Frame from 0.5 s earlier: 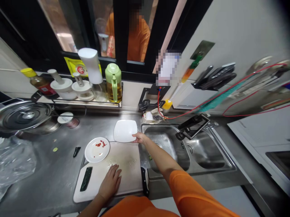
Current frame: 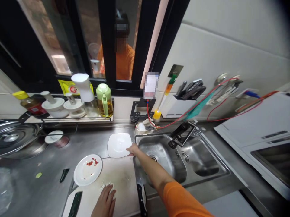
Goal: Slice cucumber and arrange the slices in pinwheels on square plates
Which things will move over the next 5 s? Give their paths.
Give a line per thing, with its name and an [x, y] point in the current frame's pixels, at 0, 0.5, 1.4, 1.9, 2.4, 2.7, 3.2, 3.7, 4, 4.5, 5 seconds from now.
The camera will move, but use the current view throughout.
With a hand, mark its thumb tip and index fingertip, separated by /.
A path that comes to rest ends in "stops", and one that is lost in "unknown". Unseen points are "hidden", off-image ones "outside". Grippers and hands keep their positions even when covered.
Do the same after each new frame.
black-handled kitchen knife: [140, 182] [140, 182] [139, 178] [139, 176] [125, 182] [125, 183] [123, 180] [126, 180] [128, 184] [130, 185] [130, 184]
long dark green cucumber piece: [75, 204] [75, 204] [75, 204] [74, 200] [117, 188] [118, 189] [118, 186] [118, 185] [118, 186] [120, 183] [120, 182]
right hand: [125, 150]/[127, 148] [127, 150]/[129, 149] [137, 184]/[141, 178] [140, 186]/[141, 178] [134, 199]/[129, 189] [133, 199]/[129, 190] [131, 195]/[127, 191] [136, 195]/[131, 192] [140, 205]/[133, 200] [142, 207]/[135, 206] [142, 206]/[135, 204]

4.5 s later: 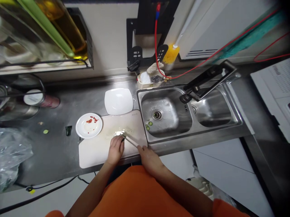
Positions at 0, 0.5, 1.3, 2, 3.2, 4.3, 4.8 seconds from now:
black-handled kitchen knife: [132, 140] [132, 140] [131, 140] [128, 137] [132, 140] [128, 135] [132, 141]
right hand: [145, 153]/[139, 151] [145, 153]/[139, 150] [144, 150]/[138, 149] [140, 146]/[135, 145] [144, 152]/[139, 151] [139, 145]/[134, 143] [144, 152]/[139, 150]

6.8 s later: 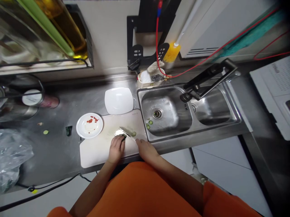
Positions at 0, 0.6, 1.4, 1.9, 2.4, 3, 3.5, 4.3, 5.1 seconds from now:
right hand: [142, 145]/[137, 143] [143, 149]/[139, 148] [138, 144]/[134, 143] [139, 144]/[135, 142] [143, 149]/[138, 147] [143, 149]/[139, 149] [140, 147]/[136, 146] [141, 143]/[136, 140] [142, 148]/[138, 147]

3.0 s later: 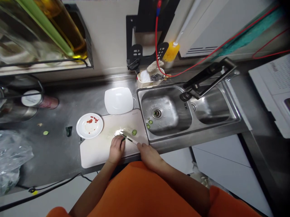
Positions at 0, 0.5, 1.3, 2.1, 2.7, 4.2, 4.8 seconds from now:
black-handled kitchen knife: [131, 139] [128, 137] [129, 132] [130, 139] stops
right hand: [144, 149]/[139, 148] [141, 146]/[137, 146] [141, 142]/[137, 140] [142, 148]/[138, 147] [139, 145]/[135, 144] [142, 149]/[138, 147] [140, 147]/[137, 146]

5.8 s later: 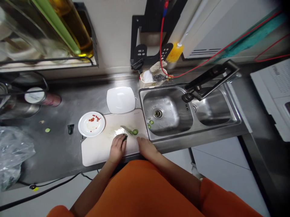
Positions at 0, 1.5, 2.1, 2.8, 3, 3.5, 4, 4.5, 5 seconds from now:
black-handled kitchen knife: [130, 133] [128, 137] [127, 133] [128, 137] [132, 136] [137, 136] [136, 140] [132, 145] [128, 135]
long dark green cucumber piece: [125, 137] [124, 138] [124, 138] [86, 149] [87, 149] [86, 152] stops
single cucumber slice: hidden hidden hidden [128, 136] [128, 136] [131, 135] [132, 131] [124, 132] [115, 135]
left hand: [125, 141]/[127, 136] [125, 140]/[126, 137] [124, 141]/[125, 137] [89, 146]/[84, 143] [92, 145]/[80, 143] [132, 134]/[129, 134] [133, 132]/[132, 130] [125, 130]/[123, 132] [117, 134]/[116, 131]
right hand: [142, 142]/[138, 141] [140, 145]/[136, 145] [137, 142]/[134, 141] [140, 143]/[137, 139] [143, 141]/[140, 137] [144, 137]/[143, 137] [144, 141]/[143, 140] [144, 144]/[142, 144] [138, 142]/[136, 142]

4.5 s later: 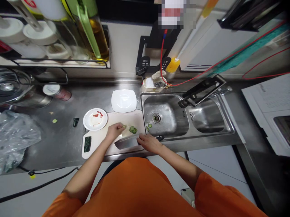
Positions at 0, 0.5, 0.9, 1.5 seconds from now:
black-handled kitchen knife: [130, 142] [128, 133] [126, 131] [124, 138]
single cucumber slice: [124, 127] [116, 130] stops
left hand: [125, 128]/[123, 129] [117, 130]/[116, 128] stops
right hand: [142, 142]/[140, 142] [136, 140]/[134, 140] [135, 141]/[131, 136] [134, 146]/[129, 142]

